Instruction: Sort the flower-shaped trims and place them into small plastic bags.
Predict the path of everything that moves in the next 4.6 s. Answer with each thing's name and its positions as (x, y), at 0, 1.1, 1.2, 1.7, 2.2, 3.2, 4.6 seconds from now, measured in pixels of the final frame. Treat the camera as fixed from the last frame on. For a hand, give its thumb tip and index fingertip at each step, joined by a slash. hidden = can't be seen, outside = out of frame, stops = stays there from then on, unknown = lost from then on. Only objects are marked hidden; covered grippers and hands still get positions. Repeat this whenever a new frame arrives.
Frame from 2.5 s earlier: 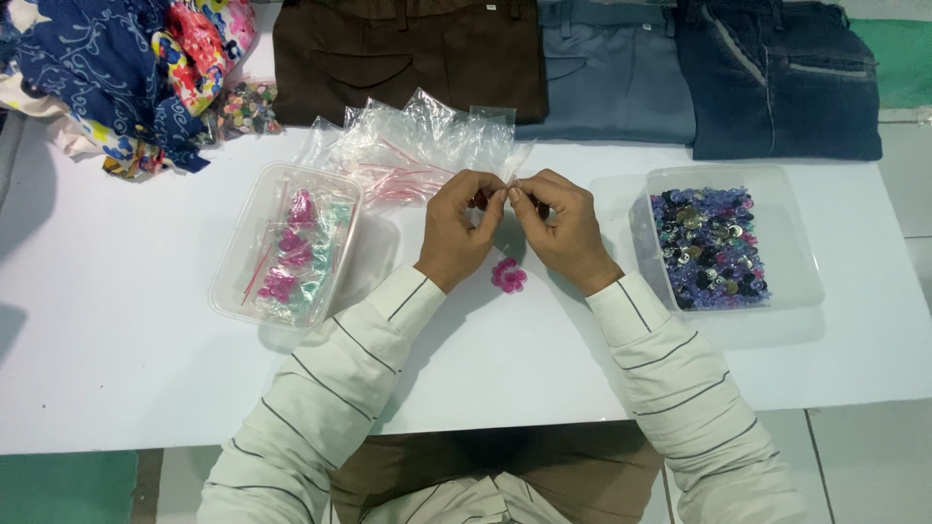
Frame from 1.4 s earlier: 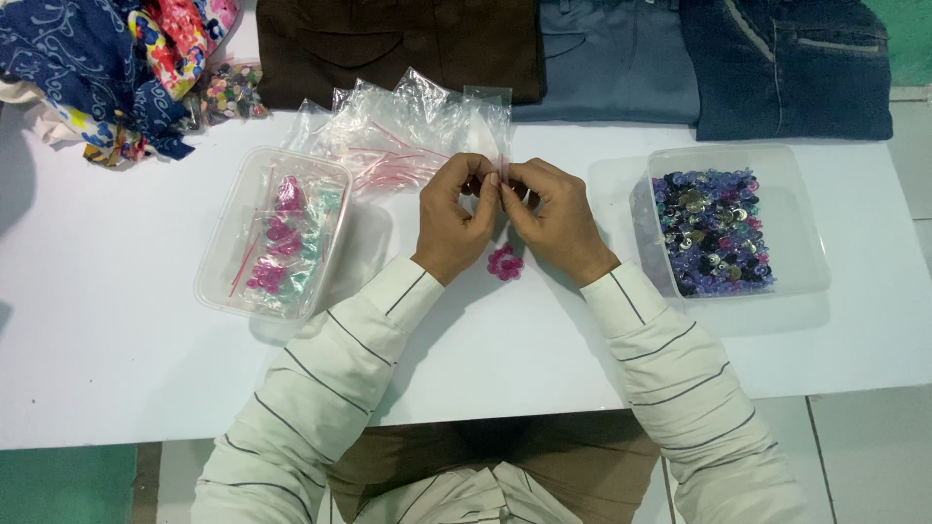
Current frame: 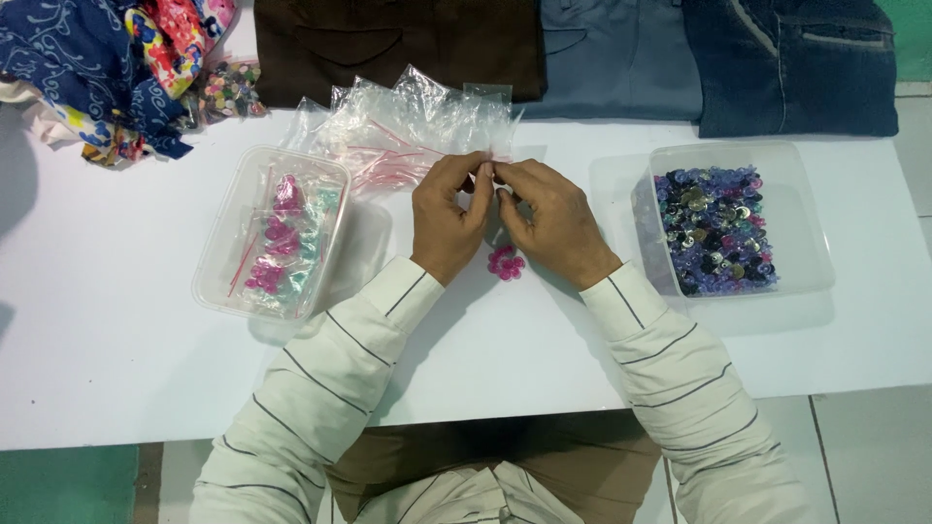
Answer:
small clear zip bag: (492, 175) (507, 183) (506, 181) (502, 184) (503, 186) (500, 194) (480, 197)
left hand: (486, 165)/(491, 160) (502, 177)/(506, 177) (496, 177)/(500, 178) (502, 185)/(508, 182) (490, 190)/(487, 194) (532, 223)/(515, 154) (508, 210)/(497, 166)
right hand: (500, 187)/(484, 170) (517, 178)/(508, 183) (519, 176)/(512, 181) (498, 179)/(508, 173) (517, 177)/(522, 179) (519, 171)/(512, 163) (525, 202)/(516, 189)

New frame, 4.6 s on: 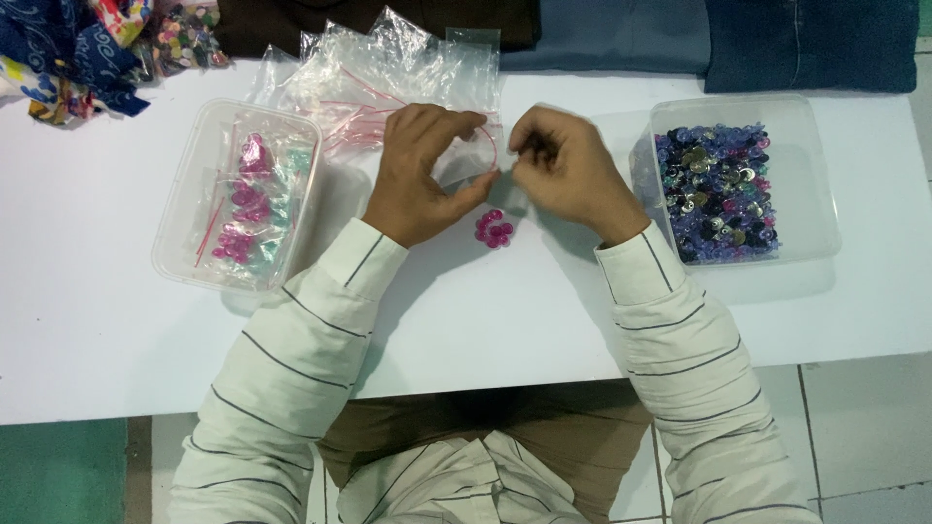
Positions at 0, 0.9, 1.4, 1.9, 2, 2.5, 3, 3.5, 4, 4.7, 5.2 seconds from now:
small clear zip bag: (467, 156) (456, 156) (455, 156) (455, 155) (456, 155) (456, 158) (455, 155) (454, 154) (467, 163) (442, 143) (451, 154)
bunch of pink flower-shaped trims: (494, 229) (494, 229) (494, 229) (494, 229) (494, 235) (489, 235) (489, 235) (487, 227) (512, 155) (431, 159) (436, 166)
left hand: (498, 171)/(486, 120) (483, 169)/(470, 119) (488, 169)/(461, 114) (489, 169)/(464, 117) (489, 170)/(464, 117) (489, 172)/(468, 124) (488, 166)/(463, 112) (486, 168)/(465, 119) (497, 181)/(481, 127) (472, 152)/(448, 103) (483, 166)/(463, 118)
right hand: (518, 162)/(507, 148) (508, 167)/(499, 152) (513, 140)/(504, 127) (506, 262)/(502, 227) (503, 254)/(501, 230) (507, 189)/(503, 180) (504, 146)/(506, 140) (489, 242)/(492, 234) (513, 160)/(519, 159) (457, 240)/(485, 217) (503, 179)/(496, 170)

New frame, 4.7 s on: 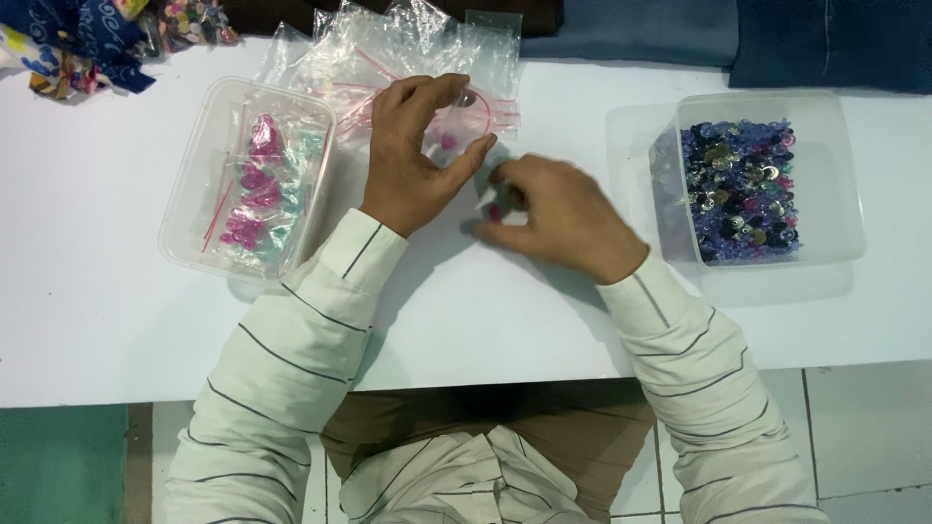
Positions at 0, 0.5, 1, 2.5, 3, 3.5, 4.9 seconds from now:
small clear zip bag: (459, 127) (468, 138) (466, 139) (492, 151) (479, 151) (381, 180) hidden
bunch of pink flower-shaped trims: (447, 143) (451, 150) (449, 151) (509, 161) (508, 161) (420, 173) hidden
left hand: (490, 138)/(467, 84) (500, 152)/(481, 101) (499, 151)/(482, 102) (476, 135)/(473, 126) (446, 130)/(453, 127) (363, 155)/(362, 139) (309, 172)/(297, 147)
right hand: (470, 228)/(498, 206) (519, 167)/(512, 157) (519, 194)/(517, 191) (486, 181)/(496, 122) (497, 148)/(493, 134) (419, 177)/(415, 156) (362, 193)/(371, 166)

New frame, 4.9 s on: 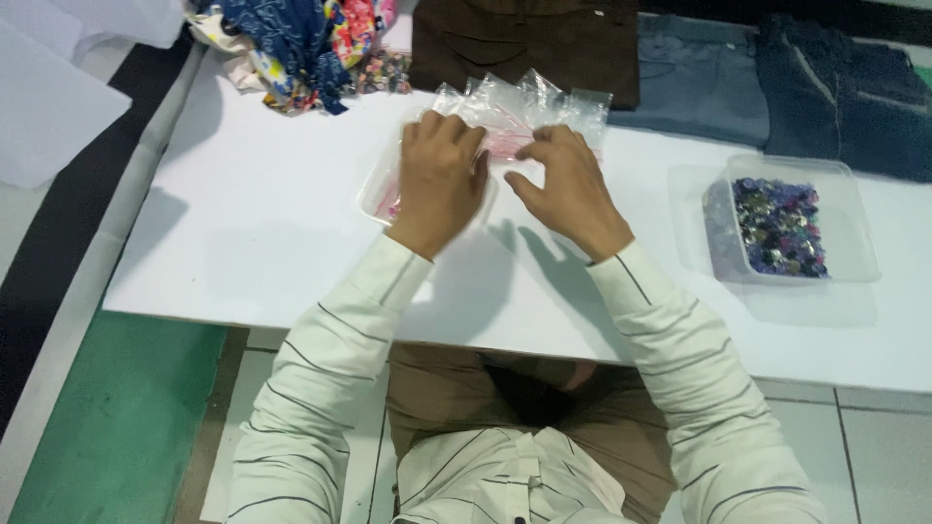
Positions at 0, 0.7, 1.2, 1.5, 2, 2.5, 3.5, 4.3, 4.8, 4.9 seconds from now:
left hand: (481, 156)/(483, 136) (651, 231)/(674, 200) (684, 268)/(665, 206) (687, 268)/(669, 207) (681, 265)/(669, 211) (681, 261)/(666, 212) (774, 194)/(795, 179) (764, 197)/(788, 186) (768, 196)/(790, 181) (772, 199)/(794, 178)
right hand: (513, 175)/(519, 161) (632, 289)/(654, 245) (751, 311)/(726, 281) (804, 238)/(797, 215) (813, 246)/(812, 251) (791, 229)/(782, 233) (816, 214)/(801, 200) (826, 214)/(816, 204) (831, 196)/(823, 178) (829, 198)/(818, 174)

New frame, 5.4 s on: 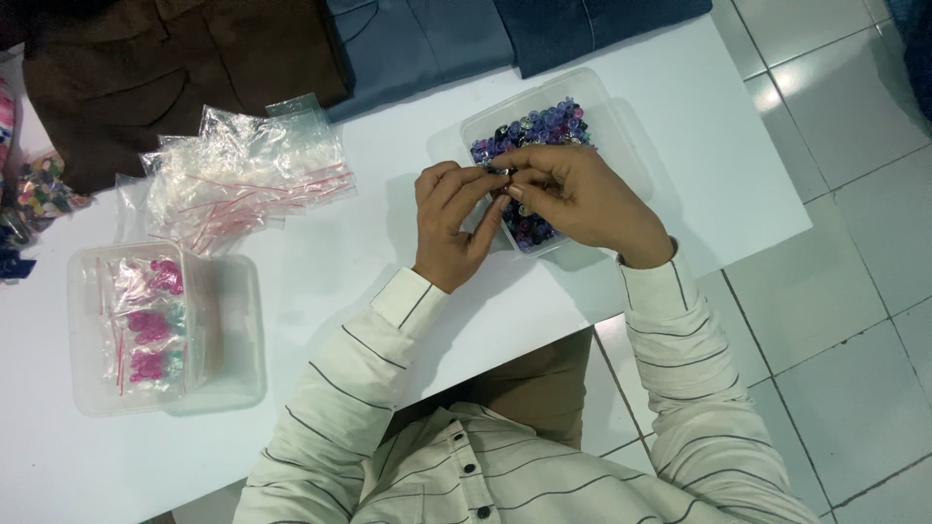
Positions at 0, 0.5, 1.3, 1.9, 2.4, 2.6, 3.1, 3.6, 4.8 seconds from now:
single pink flower-shaped trim: (507, 182) (496, 191) (494, 189) (495, 188) (478, 193) (452, 207) (354, 234) (365, 235) (370, 235)
single pink flower-shaped trim: hidden hidden hidden hidden (487, 175) (459, 187) (382, 224) stops
left hand: (505, 194)/(511, 176) (499, 194)/(499, 183) (497, 192)/(498, 181) (497, 193)/(497, 182) (480, 196)/(480, 185) (452, 213)/(450, 205) (353, 242)/(349, 235) (364, 248)/(354, 240) (374, 251)/(366, 231)
right hand: (513, 188)/(489, 160) (521, 181)/(512, 181) (547, 158)/(539, 155) (527, 174)/(526, 159) (486, 185)/(487, 173) (451, 205)/(455, 195) (374, 242)/(374, 235) (366, 249)/(363, 235) (379, 248)/(373, 235)

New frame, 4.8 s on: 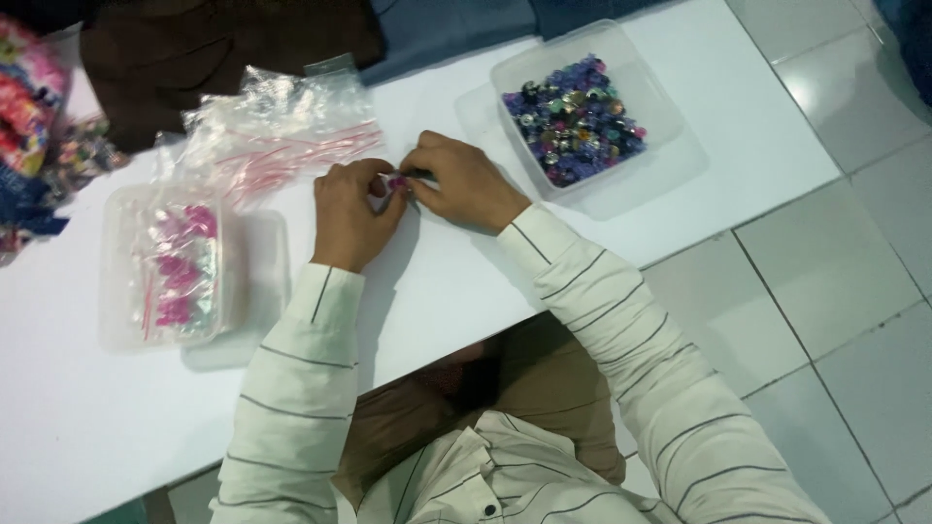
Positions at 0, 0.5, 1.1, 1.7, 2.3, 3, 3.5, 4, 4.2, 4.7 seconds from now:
left hand: (400, 196)/(392, 176) (396, 172)/(389, 160) (560, 130)/(571, 115) (537, 108)/(548, 90) (527, 110)/(539, 99) (537, 113)/(536, 83) (539, 108)/(540, 89) (524, 111)/(534, 72) (527, 115)/(541, 84) (514, 114)/(533, 82)
right hand: (406, 185)/(400, 174) (425, 198)/(422, 190) (626, 133)/(618, 145) (620, 90)/(611, 67) (579, 84)/(568, 82) (549, 85)/(540, 91) (546, 96)/(539, 94) (606, 109)/(618, 126) (590, 110)/(586, 97) (571, 92)/(531, 86)

